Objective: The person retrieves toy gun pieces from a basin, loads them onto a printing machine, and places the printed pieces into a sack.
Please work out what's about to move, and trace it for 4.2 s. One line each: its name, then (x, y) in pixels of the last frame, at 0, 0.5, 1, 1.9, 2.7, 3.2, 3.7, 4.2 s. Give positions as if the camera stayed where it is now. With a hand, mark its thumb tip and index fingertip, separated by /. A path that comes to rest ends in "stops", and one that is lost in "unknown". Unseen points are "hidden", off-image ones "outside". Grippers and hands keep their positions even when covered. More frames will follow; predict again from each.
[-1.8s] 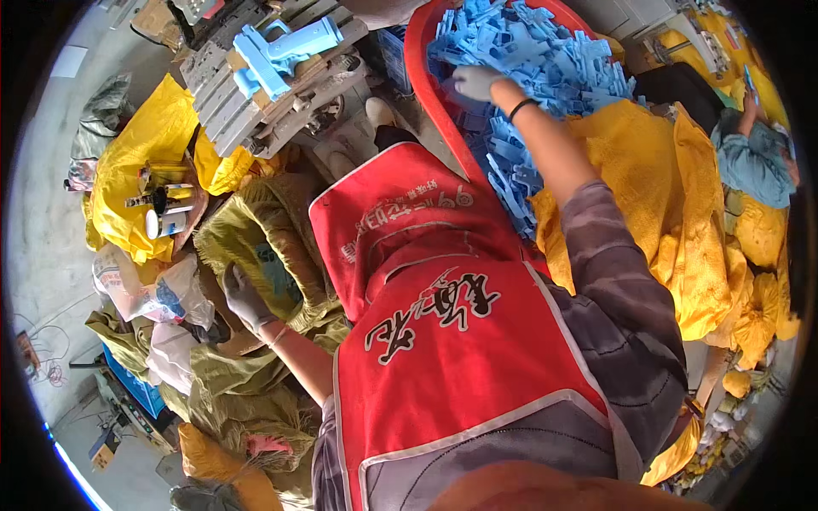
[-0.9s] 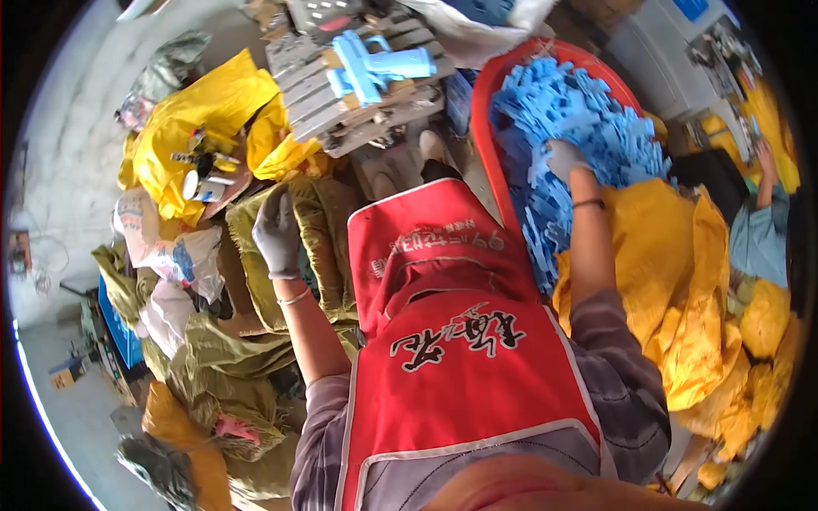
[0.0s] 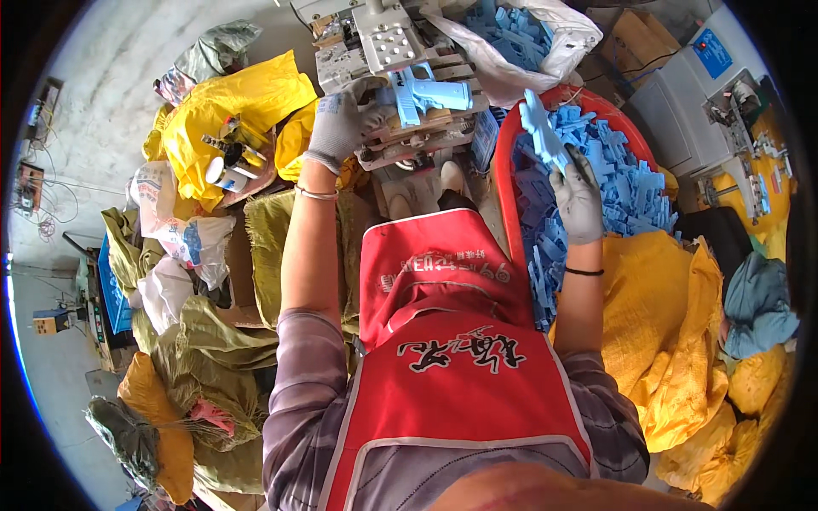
light blue toy gun piece: (423, 93) (295, 167) (305, 259) hidden hidden hidden hidden hidden
light blue toy gun piece: (543, 132) (415, 93) (419, 94) (419, 94) (419, 94) (379, 92) (269, 218) hidden
light blue toy gun piece: hidden hidden hidden hidden (567, 113) (494, 84) (418, 95) (418, 95)
left hand: (390, 111)/(384, 84) (283, 199)/(273, 191) (268, 256)/(263, 252) (308, 229)/(307, 223) (378, 123)/(366, 98) (356, 124)/(340, 102) (259, 247)/(249, 240) (284, 237)/(281, 229)
right hand: (571, 162)/(567, 147) (451, 101)/(442, 83) (562, 129)/(567, 132) (573, 195)/(566, 189) (585, 136)/(575, 126) (521, 115)/(522, 96) (480, 94)/(468, 66) (566, 177)/(564, 167)

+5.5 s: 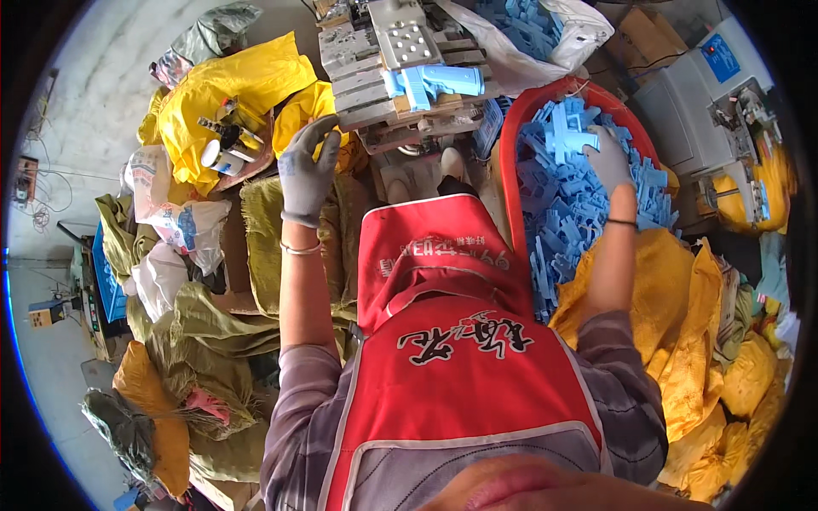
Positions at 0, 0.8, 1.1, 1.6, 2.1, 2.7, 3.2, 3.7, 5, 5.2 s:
light blue toy gun piece: (429, 83) (374, 70) (275, 171) hidden hidden hidden hidden hidden hidden hidden
light blue toy gun piece: (567, 134) (482, 71) (431, 76) (429, 79) (429, 79) (429, 79) (429, 79) (421, 66) hidden hidden
light blue toy gun piece: hidden hidden hidden hidden hidden hidden (563, 147) (558, 72) (405, 81) (405, 81)
light blue toy gun piece: hidden hidden hidden hidden hidden hidden hidden hidden (541, 141) (543, 161)
left hand: (337, 134)/(334, 121) (345, 102)/(332, 83) (266, 202)/(257, 196) (269, 228)/(266, 223) (297, 212)/(297, 204) (307, 214)/(307, 206) (348, 115)/(346, 99) (394, 88)/(384, 69) (303, 211)/(302, 203) (303, 212)/(303, 206)
right hand: (587, 148)/(591, 129) (525, 96)/(518, 79) (463, 88)/(456, 75) (552, 143)/(552, 143) (524, 150)/(523, 133) (538, 182)/(534, 160) (554, 160)/(551, 164) (563, 101)/(555, 90) (535, 157)/(537, 147) (553, 160)/(554, 161)

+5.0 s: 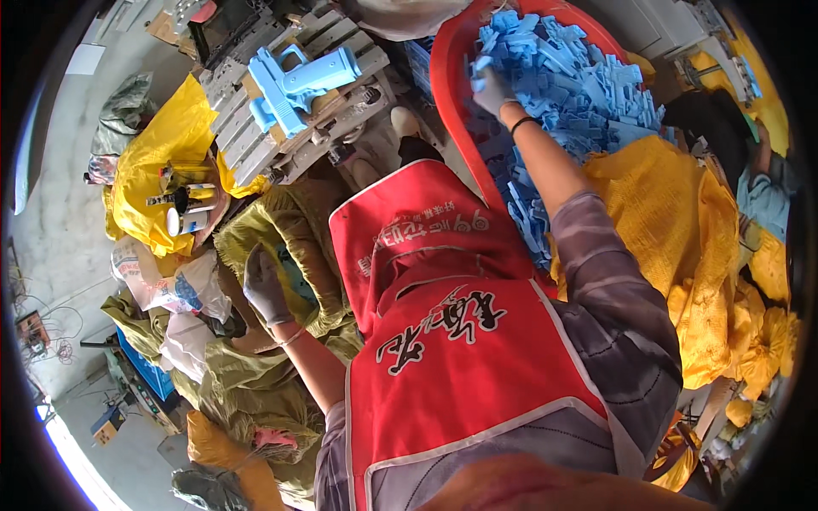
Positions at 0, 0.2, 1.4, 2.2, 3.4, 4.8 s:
light blue toy gun piece: (295, 84) (295, 84) (310, 62) (278, 260) hidden hidden
light blue toy gun piece: (483, 70) (494, 90) (455, 37) (295, 81) (295, 81) (216, 214)
light blue toy gun piece: hidden hidden hidden hidden (506, 58) (298, 77)
left hand: (263, 250)/(260, 241) (264, 251)/(262, 243) (274, 111)/(253, 90) (252, 289)/(242, 285) (235, 225)/(229, 214) (224, 244)/(207, 238)
right hand: (485, 88)/(483, 76) (506, 84)/(507, 85) (514, 59)/(504, 43) outside (531, 66)/(526, 46) (343, 70)/(330, 45)

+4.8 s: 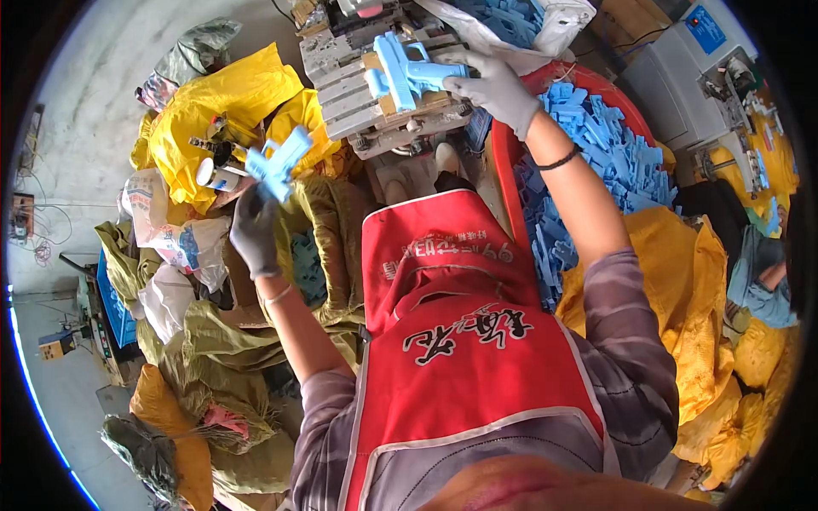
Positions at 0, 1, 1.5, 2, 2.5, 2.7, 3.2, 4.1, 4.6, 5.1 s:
light blue toy gun piece: (409, 73) (410, 75) (410, 75) (410, 75) (410, 75) (406, 66) (282, 184) hidden hidden hidden
light blue toy gun piece: hidden hidden hidden (513, 135) (563, 98) (542, 73) (410, 74) (419, 75) stops
left hand: (270, 197)/(254, 186) (305, 224)/(300, 217) (310, 221)/(306, 215) (306, 189)/(302, 180) (378, 94)/(367, 68) (374, 89)/(360, 66) (276, 216)/(266, 208) (291, 239)/(288, 233) (317, 204)/(317, 195) (314, 202)/(313, 192)
right hand: (446, 82)/(439, 59) (543, 165)/(559, 153) (507, 156)/(516, 148) (508, 147)/(512, 146) (568, 122)/(563, 106) (550, 106)/(548, 85) (454, 85)/(425, 66) (526, 167)/(525, 162) (550, 146)/(544, 126) (537, 171)/(537, 168)

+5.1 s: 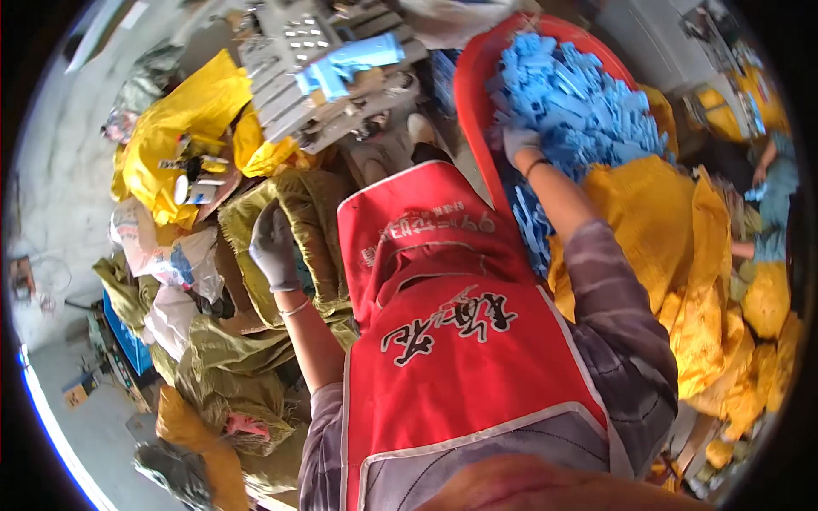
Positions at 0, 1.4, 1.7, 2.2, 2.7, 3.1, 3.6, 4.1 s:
light blue toy gun piece: (344, 65) (228, 202) (230, 243) hidden hidden hidden hidden hidden
light blue toy gun piece: hidden (333, 63) (334, 66) (334, 66) (334, 66) (334, 66) (334, 66) (275, 69)
light blue toy gun piece: hidden hidden hidden hidden (461, 134) (424, 120) (455, 88) (372, 30)
left hand: (276, 212)/(273, 201) (235, 234)/(227, 227) (234, 272)/(227, 266) (269, 243)/(268, 236) (452, 182)/(432, 127) (448, 153)/(438, 137) (348, 109)/(342, 92) (257, 103)/(248, 96)
right hand: (510, 131)/(510, 127) (368, 64)/(335, 45) (498, 52)/(490, 40) (544, 128)/(541, 122) (474, 90)/(470, 93) (455, 130)/(438, 112) (472, 135)/(472, 79) (403, 54)/(384, 17)

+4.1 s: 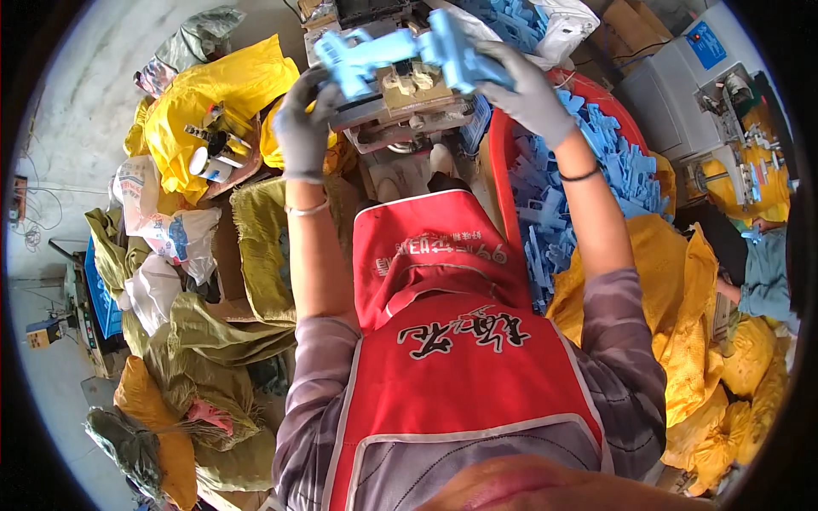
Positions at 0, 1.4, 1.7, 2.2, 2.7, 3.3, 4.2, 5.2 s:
light blue toy gun piece: (459, 55) (411, 71) (411, 71) (411, 71) (411, 71) (414, 66) (300, 247) hidden
light blue toy gun piece: hidden hidden hidden hidden (540, 161) (547, 58) (424, 73) (424, 73)
left hand: (337, 83)/(327, 75) (309, 211)/(311, 205) (321, 204)/(323, 198) (312, 213)/(315, 205) (315, 178)/(316, 167) (386, 90)/(380, 66) (264, 228)/(258, 223) (501, 192)/(521, 159)
right hand: (482, 85)/(477, 47) (543, 198)/(550, 183) (557, 222)/(545, 200) (552, 236)/(559, 222) (558, 164)/(553, 148) (568, 105)/(569, 83) (539, 186)/(540, 176) (554, 161)/(545, 153)

